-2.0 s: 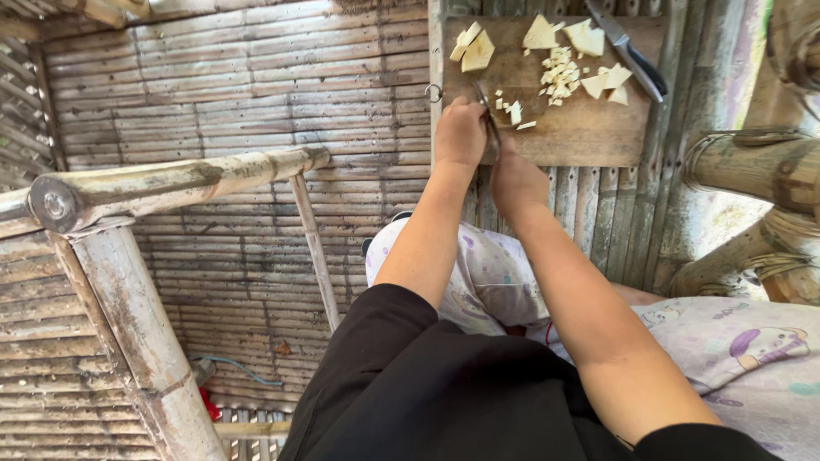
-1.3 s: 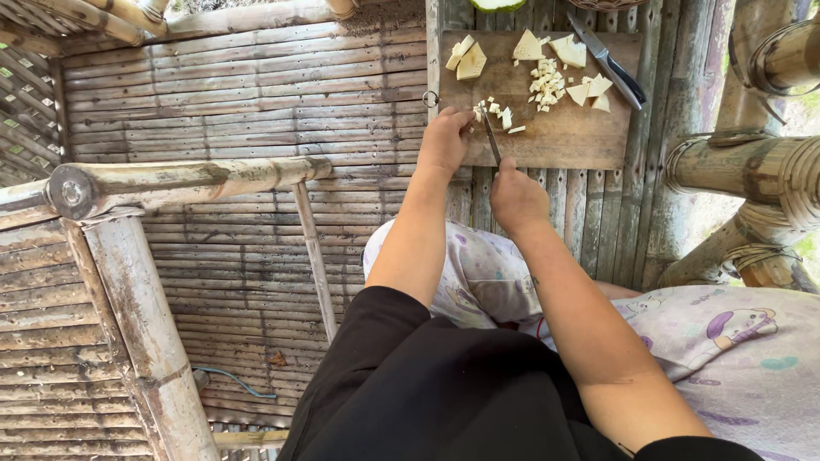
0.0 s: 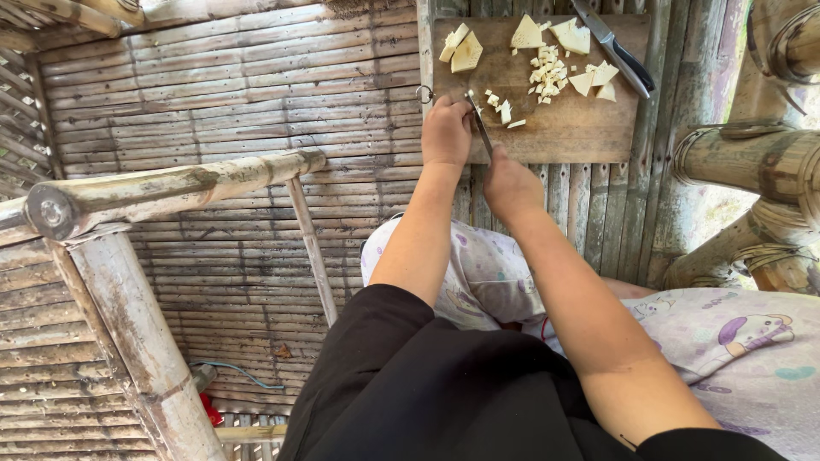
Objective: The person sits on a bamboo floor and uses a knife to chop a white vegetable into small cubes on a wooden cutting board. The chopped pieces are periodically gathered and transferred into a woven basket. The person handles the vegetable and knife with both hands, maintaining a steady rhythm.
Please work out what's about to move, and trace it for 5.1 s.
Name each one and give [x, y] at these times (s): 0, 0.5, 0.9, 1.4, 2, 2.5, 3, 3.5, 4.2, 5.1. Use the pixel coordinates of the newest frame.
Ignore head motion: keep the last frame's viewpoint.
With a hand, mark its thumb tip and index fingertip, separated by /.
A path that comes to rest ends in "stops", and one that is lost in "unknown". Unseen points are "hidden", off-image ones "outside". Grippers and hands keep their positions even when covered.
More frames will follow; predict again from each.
blue-handled knife: [482, 129] [508, 140] [524, 135] [521, 139] [506, 120] [505, 124] [495, 130] [495, 128] [508, 118] [500, 132]
bunch of white vegetable strips: [468, 96] [490, 101] [504, 118] [508, 118] [481, 98] [484, 112] [483, 113] [484, 111] [487, 106] [494, 105]
left hand: [466, 114]/[471, 107] [479, 113]/[484, 95] [503, 119]/[504, 115] [502, 104]/[493, 108] [473, 88]/[465, 96] [478, 115]/[479, 98] [478, 103]/[480, 94] [480, 103]/[479, 98] [478, 99]/[476, 88] [489, 113]/[489, 101]
right hand: [495, 167]/[498, 159] [516, 181]/[523, 180] [522, 167]/[531, 165] [516, 172]/[525, 173] [513, 150]/[521, 154] [506, 155]/[515, 150] [501, 163]/[509, 163] [501, 159]/[509, 162] [505, 151]/[511, 153] [502, 167]/[511, 167]

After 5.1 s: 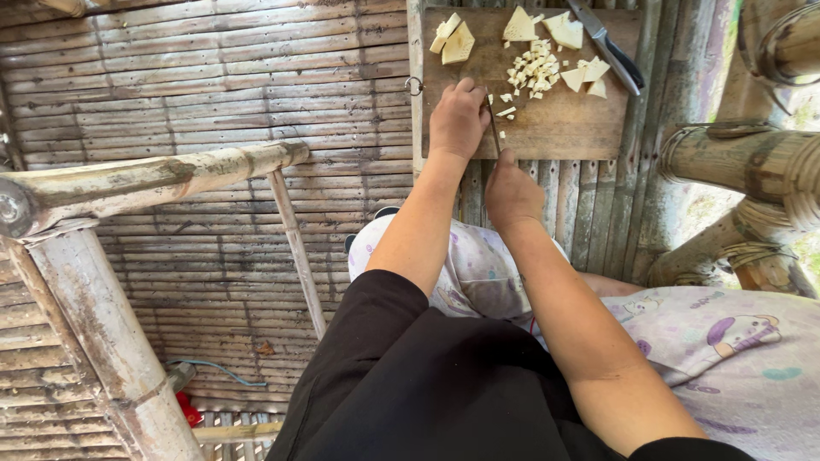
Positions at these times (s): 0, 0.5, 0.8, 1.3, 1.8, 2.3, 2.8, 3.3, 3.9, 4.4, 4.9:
blue-handled knife: [495, 129] [493, 126] [489, 127] [485, 131] [485, 110] [528, 82] [541, 58] [559, 37] [527, 93] [513, 106] [493, 121]
left hand: [483, 110]/[484, 97] [473, 105]/[480, 98] [471, 105]/[479, 100] [469, 107]/[474, 103] [474, 109]/[475, 101] [498, 119]/[484, 86] [493, 105]/[481, 83] [513, 60]/[528, 38] [497, 100]/[491, 100] [481, 111]/[477, 109] [475, 104]/[479, 99]
right hand: [496, 165]/[504, 166] [496, 163]/[506, 163] [493, 164]/[501, 163] [488, 168]/[498, 167] [493, 146]/[496, 142] [509, 121]/[527, 120] [524, 95]/[535, 95] [535, 80]/[549, 74] [519, 126]/[522, 129] [518, 138]/[525, 136] [499, 160]/[509, 160]

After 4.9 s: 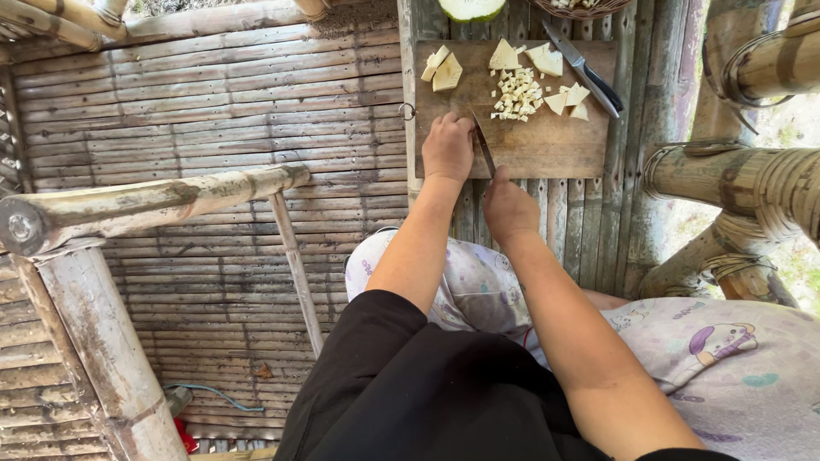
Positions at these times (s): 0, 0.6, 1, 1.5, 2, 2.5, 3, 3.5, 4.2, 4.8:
blue-handled knife: [484, 147] [514, 117] [523, 104] [528, 97] [525, 106] [490, 117] [477, 154] stops
triangular white vegetable wedge: [504, 56] [504, 56] [508, 46] [510, 52] [512, 58] [462, 123] [458, 141] [469, 134] [475, 140] [472, 140]
left hand: [467, 131]/[471, 127] [484, 101]/[487, 89] [502, 53]/[502, 21] [495, 63]/[508, 42] [506, 63]/[515, 52] [455, 126]/[454, 112] [448, 143]/[445, 130] [465, 134]/[462, 125] stops
right hand: [491, 183]/[500, 184] [511, 144]/[517, 151] [518, 129]/[519, 142] [521, 126]/[522, 137] [518, 135]/[519, 142] [493, 143]/[500, 147] [482, 191]/[489, 176] [487, 209]/[490, 170] stops

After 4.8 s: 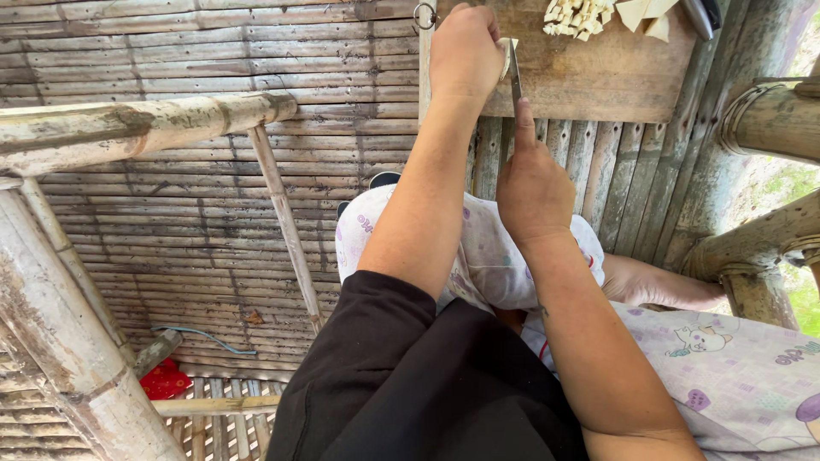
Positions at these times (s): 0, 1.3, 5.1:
blue-handled knife: [516, 82] [512, 56] [538, 76]
right hand: [514, 161]/[530, 98] [511, 142]/[524, 80] [532, 102]/[555, 57]

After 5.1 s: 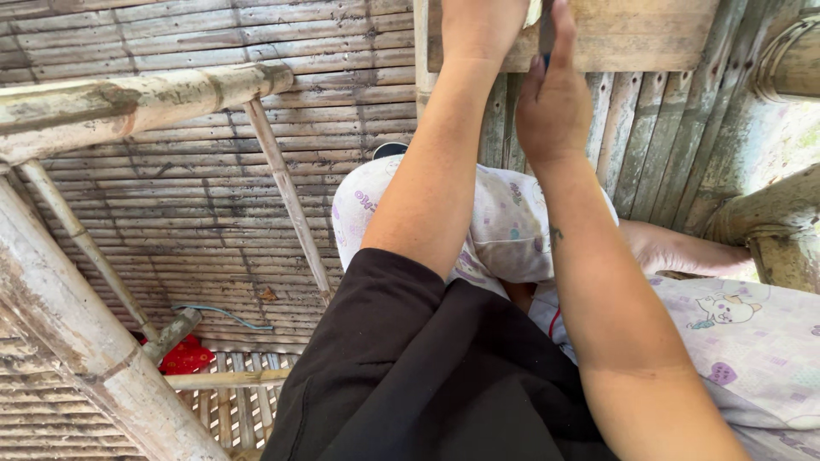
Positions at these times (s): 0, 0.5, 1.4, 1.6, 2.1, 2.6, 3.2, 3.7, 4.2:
blue-handled knife: [546, 32] [527, 44] [531, 28] [525, 19] [519, 2] outside [518, 1] [526, 27] [541, 23]
right hand: [540, 62]/[564, 8] [519, 86]/[548, 29] [522, 84]/[548, 23] [520, 82]/[540, 18] [517, 85]/[529, 17] [505, 76]/[526, 5] [508, 80]/[524, 11] [518, 83]/[545, 22] [535, 78]/[557, 17]

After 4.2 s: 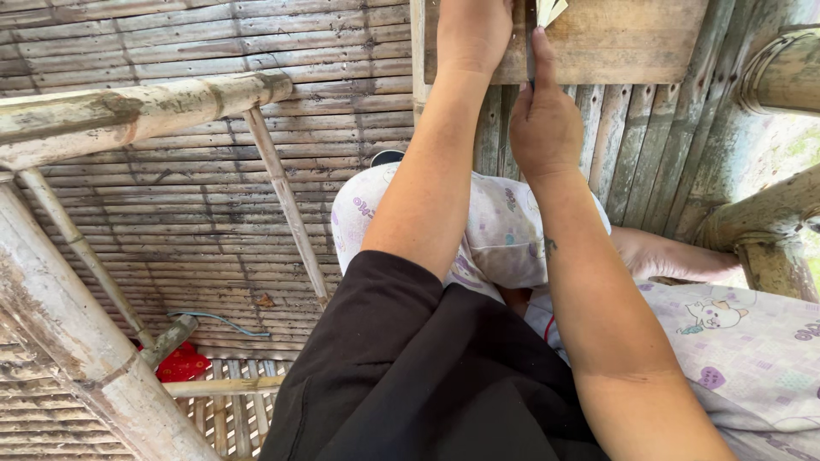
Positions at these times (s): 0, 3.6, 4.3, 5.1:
blue-handled knife: [530, 36] [517, 42] [534, 22] [522, 17]

